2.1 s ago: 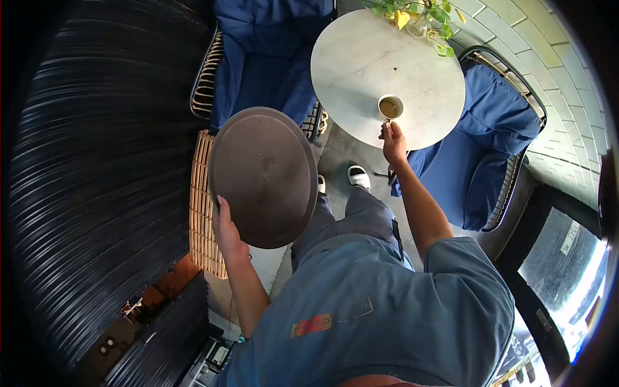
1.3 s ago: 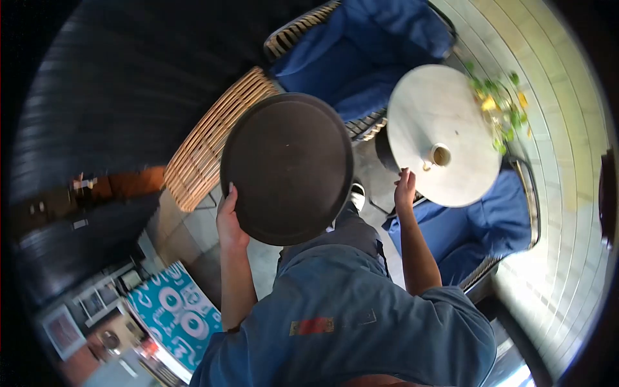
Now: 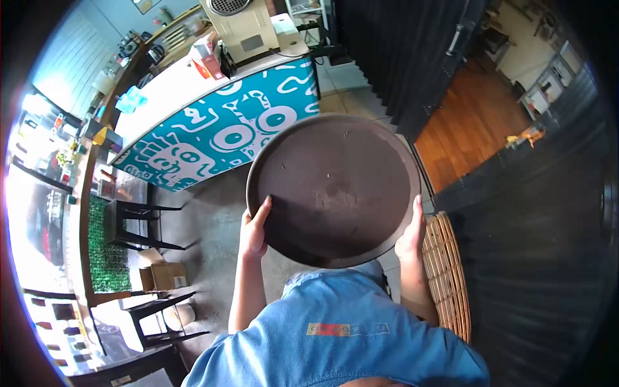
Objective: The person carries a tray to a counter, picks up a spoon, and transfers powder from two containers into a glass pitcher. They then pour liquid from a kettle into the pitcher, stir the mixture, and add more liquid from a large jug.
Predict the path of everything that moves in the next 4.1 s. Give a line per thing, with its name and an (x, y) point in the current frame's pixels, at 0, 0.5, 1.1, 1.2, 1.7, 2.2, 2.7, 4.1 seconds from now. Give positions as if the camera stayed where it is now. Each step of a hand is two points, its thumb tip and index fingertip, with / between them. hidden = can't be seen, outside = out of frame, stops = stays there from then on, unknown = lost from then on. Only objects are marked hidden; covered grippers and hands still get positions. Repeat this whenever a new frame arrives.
round brown serving tray: (334, 191) (362, 97) (378, 39) (374, 35) (340, 7) (322, 5) outside outside
left hand: (269, 198)/(274, 195) (312, 94)/(315, 97) (345, 24)/(346, 31) (342, 22)/(343, 28) (313, 7)/(313, 14) (295, 5)/(296, 11) outside outside
right hand: (421, 196)/(411, 193) (422, 89)/(419, 97) (419, 38)/(419, 46) (411, 33)/(412, 40) outside outside outside outside

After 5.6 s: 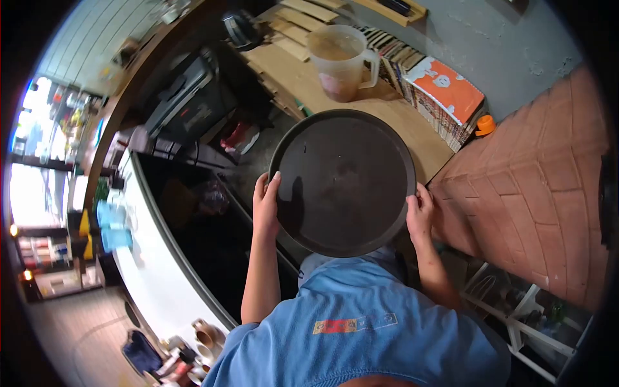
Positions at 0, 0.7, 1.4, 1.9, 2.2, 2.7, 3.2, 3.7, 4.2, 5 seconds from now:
round brown serving tray: (342, 183) (383, 149) (391, 146) (389, 138) stops
left hand: (277, 173)/(277, 171) (347, 110)/(346, 113) (371, 102)/(368, 109) (342, 113)/(346, 102) (269, 124)/(270, 104) (181, 174)/(174, 165) (164, 127)/(162, 117) (184, 92)/(184, 84) (178, 104)/(176, 98) (158, 121)/(158, 118)
right hand: (412, 194)/(415, 182) (414, 199)/(425, 188) (415, 184)/(427, 187) (413, 156)/(419, 151) (362, 117)/(363, 108) (234, 119)/(232, 113) (261, 34)/(266, 27) outside outside outside

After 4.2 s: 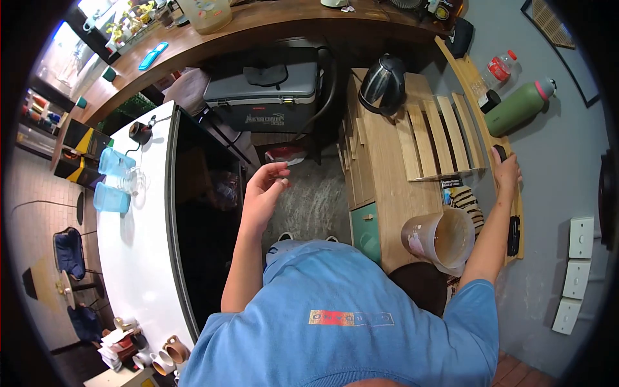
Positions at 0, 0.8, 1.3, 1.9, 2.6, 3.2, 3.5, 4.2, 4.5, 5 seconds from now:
left hand: (285, 178)/(286, 162) (245, 173)/(246, 161) (140, 183)/(142, 177) (126, 198)/(127, 199) (118, 217)/(118, 218) (111, 218)/(112, 218) stops
right hand: (492, 146)/(511, 151) (450, 123)/(456, 114) (248, 83)/(249, 76) (160, 84)/(159, 82) (108, 145)/(107, 136) (102, 153)/(102, 152) (100, 151)/(103, 151) (102, 141)/(104, 142) (103, 150)/(104, 150) (102, 151)/(104, 150)

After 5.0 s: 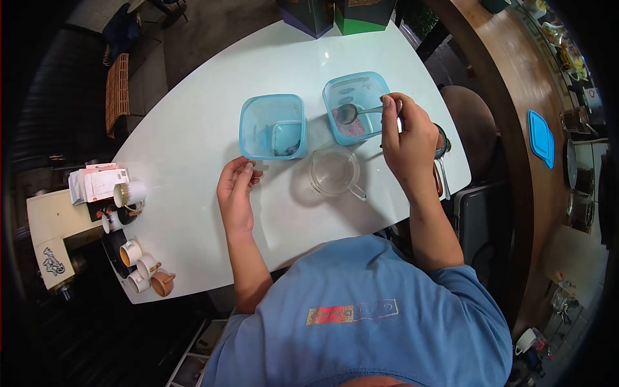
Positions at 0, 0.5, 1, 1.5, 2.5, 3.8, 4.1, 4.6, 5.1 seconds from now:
long metal spoon: (368, 110) (384, 111) (429, 151) (432, 156) (417, 113) (368, 113) (387, 112) (390, 165) (414, 125)
small glass pitcher: (334, 172) (334, 172) (334, 172) (334, 172) (341, 183) (301, 195) (304, 191) (312, 180) (309, 191)
left hand: (247, 164)/(248, 155) (243, 170)/(244, 161) (246, 180)/(248, 170) (253, 189)/(255, 178) (330, 210)/(339, 217) (274, 219)/(286, 220) (273, 211)/(288, 217) (282, 204)/(294, 218) (283, 220)/(293, 219)
right hand: (387, 100)/(388, 100) (423, 100)/(416, 99) (500, 188)/(489, 172) (482, 232)/(476, 209) (473, 124)/(462, 109) (392, 100)/(392, 100) (439, 105)/(427, 100) (470, 201)/(456, 187) (486, 155)/(477, 136)

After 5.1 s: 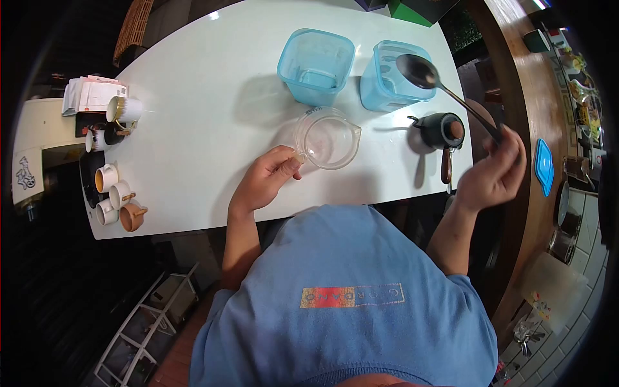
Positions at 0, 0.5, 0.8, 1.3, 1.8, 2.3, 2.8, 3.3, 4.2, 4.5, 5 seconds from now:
long metal spoon: (457, 99) (409, 87) (411, 86) (446, 81) (405, 142) (427, 81) (409, 77) (451, 82) (410, 161) (467, 101) (418, 94)
small glass pitcher: (327, 139) (322, 137) (323, 137) (322, 136) (327, 133) (322, 135) (320, 136) (322, 134) (334, 133) (328, 140) (341, 156)
left hand: (295, 159)/(303, 163) (292, 157)/(301, 159) (293, 157)/(302, 159) (290, 154)/(299, 162) (300, 147)/(307, 161) (291, 155)/(304, 155) (290, 155)/(300, 160) (290, 149)/(303, 157) (306, 143)/(314, 163) (299, 155)/(307, 168) (312, 168)/(318, 179)
right hand: (512, 142)/(507, 125) (428, 78)/(429, 73) (431, 74)/(428, 72) (506, 95)/(493, 86) (462, 194)/(454, 181) (470, 82)/(460, 76) (431, 64)/(429, 62) (508, 95)/(496, 87) (442, 219)/(436, 206) (512, 149)/(508, 132) (435, 84)/(443, 78)

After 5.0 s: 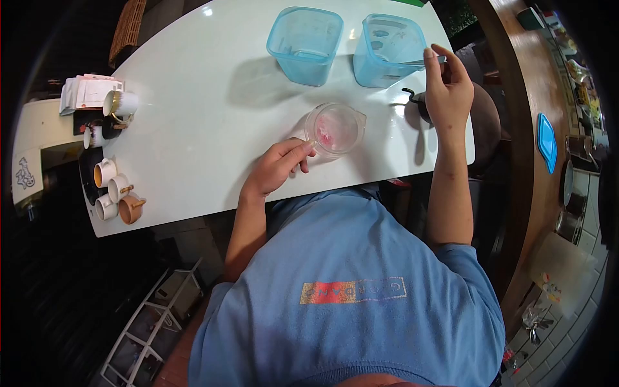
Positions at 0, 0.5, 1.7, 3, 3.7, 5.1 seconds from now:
small glass pitcher: (336, 130) (357, 133) (361, 128) (374, 138) (379, 140) (372, 137)
black gooseneck kettle: (426, 106) (443, 106) (448, 122) (456, 125) hidden (452, 129)
left hand: (307, 143)/(313, 156) (332, 139)/(332, 154) (334, 134)/(334, 154) (348, 139)/(346, 162) (353, 141)/(354, 159) (342, 139)/(346, 156)
right hand: (427, 53)/(435, 48) (445, 128)/(435, 133) (455, 161)/(442, 160) (461, 165)/(450, 159) unknown

